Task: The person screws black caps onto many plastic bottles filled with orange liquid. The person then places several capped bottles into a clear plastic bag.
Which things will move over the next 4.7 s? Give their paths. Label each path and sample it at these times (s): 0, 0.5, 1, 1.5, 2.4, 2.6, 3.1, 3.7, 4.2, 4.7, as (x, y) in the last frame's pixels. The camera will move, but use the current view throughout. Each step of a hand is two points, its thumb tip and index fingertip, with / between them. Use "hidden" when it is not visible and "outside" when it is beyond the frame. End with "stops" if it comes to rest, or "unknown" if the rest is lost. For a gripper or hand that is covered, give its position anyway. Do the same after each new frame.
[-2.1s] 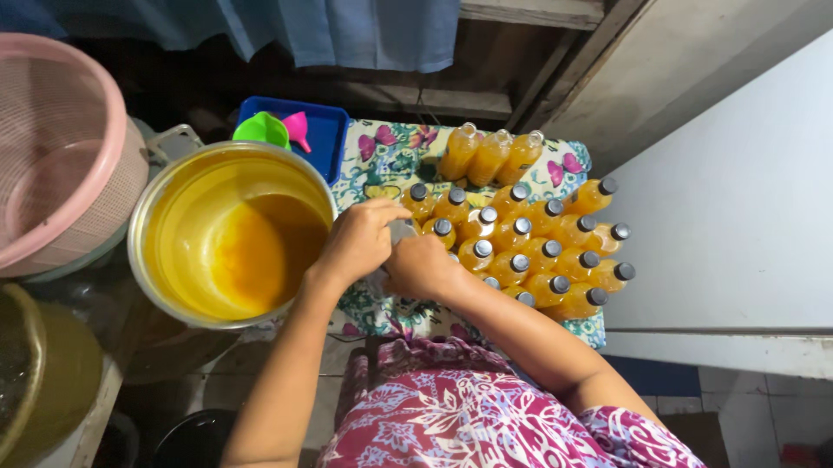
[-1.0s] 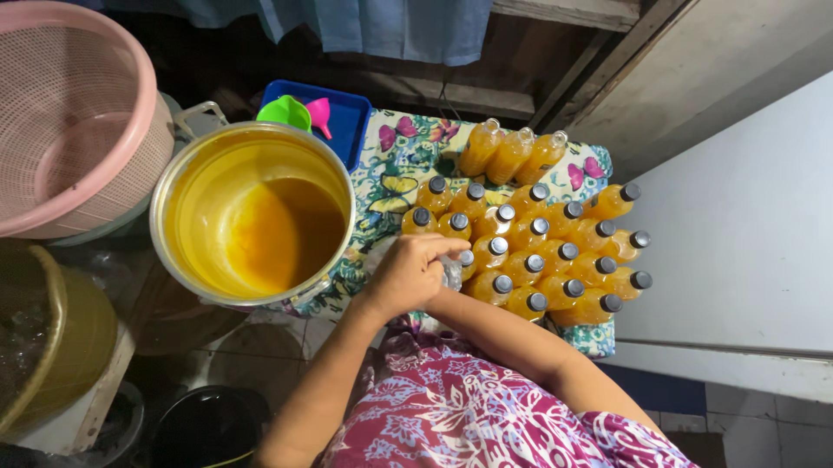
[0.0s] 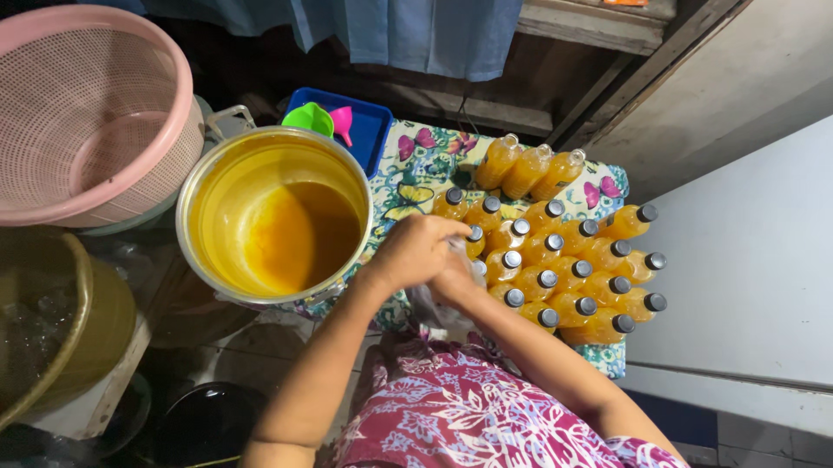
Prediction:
clear plastic bag of caps: (437, 289) (397, 252) (384, 232) stops
handful of black bottle caps: hidden (471, 239) (456, 264) (499, 243) (526, 155) (514, 153) hidden hidden hidden hidden
plastic bottle of orange liquid: (496, 162) (496, 162) (496, 162) (496, 162) (493, 167) (493, 169) (493, 174) (493, 171) (491, 176) (473, 193)
left hand: (443, 242)/(467, 229) (403, 197)/(410, 184) (448, 234)/(465, 244) (481, 225)/(477, 232) (489, 182)/(473, 165) (495, 183)/(482, 151) (507, 188)/(489, 162) (502, 189)/(489, 160) (483, 191)/(484, 166) (459, 178)/(461, 163)
right hand: (417, 251)/(412, 232) (467, 238)/(464, 223) (456, 278)/(457, 250) (529, 229)/(523, 215) (524, 167)/(521, 147) (516, 164)/(507, 145) (508, 171)/(495, 158) (495, 175)/(511, 163) (491, 185)/(495, 163) (473, 207)/(473, 184)

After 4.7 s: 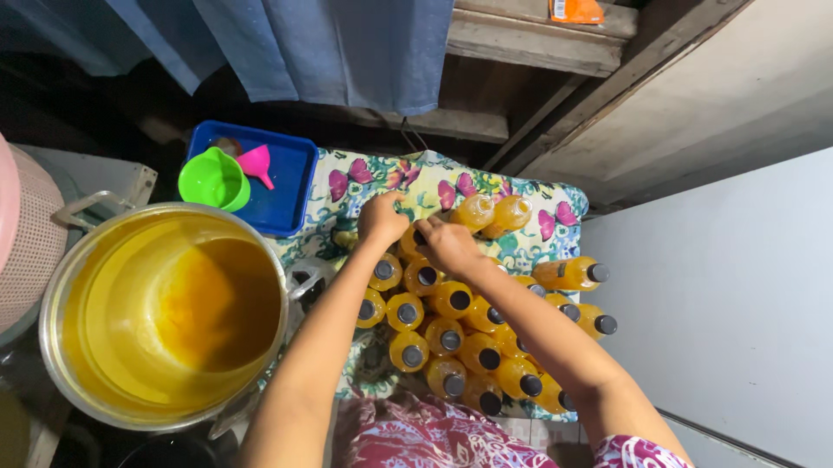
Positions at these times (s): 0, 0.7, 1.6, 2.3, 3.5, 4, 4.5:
plastic bottle of orange liquid: (471, 214) (475, 211) (469, 213) (469, 212) (453, 251) stops
left hand: (403, 214)/(404, 195) (477, 215)/(468, 190) (480, 230)/(464, 195) (470, 222)/(466, 195) (496, 180)/(501, 197) (504, 228)/(507, 189) (501, 232)/(502, 198)
right hand: (419, 250)/(418, 223) (505, 185)/(499, 188) (478, 221)/(474, 201) (473, 219)/(481, 199) (498, 232)/(506, 196) (514, 214)/(521, 197) (511, 221)/(508, 201)

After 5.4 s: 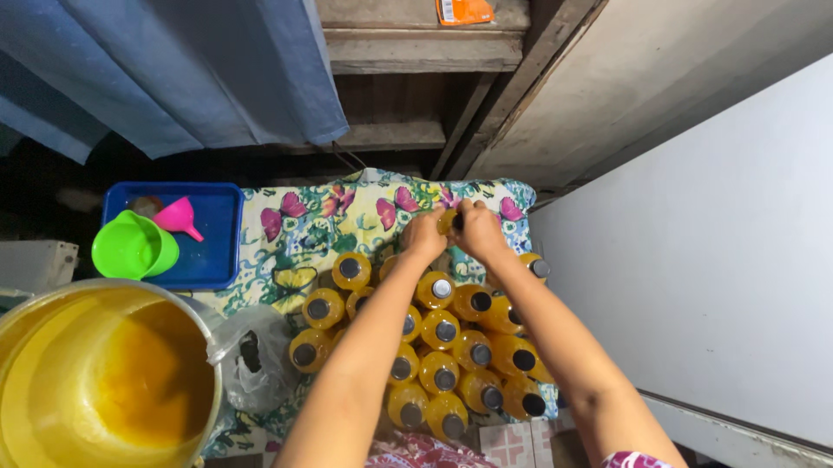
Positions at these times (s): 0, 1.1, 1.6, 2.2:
clear plastic bag of caps: (255, 358) (255, 358) (266, 336) (246, 388)
handful of black bottle caps: hidden (337, 332) (274, 334) hidden
plastic bottle of orange liquid: (449, 225) (433, 290) stops
left hand: (450, 235)/(445, 202) (316, 340)/(301, 316) (301, 353)/(288, 344) (352, 401)/(316, 361)
right hand: (450, 228)/(460, 208) (330, 351)/(323, 330) (258, 339)/(263, 311) (364, 410)/(380, 359)

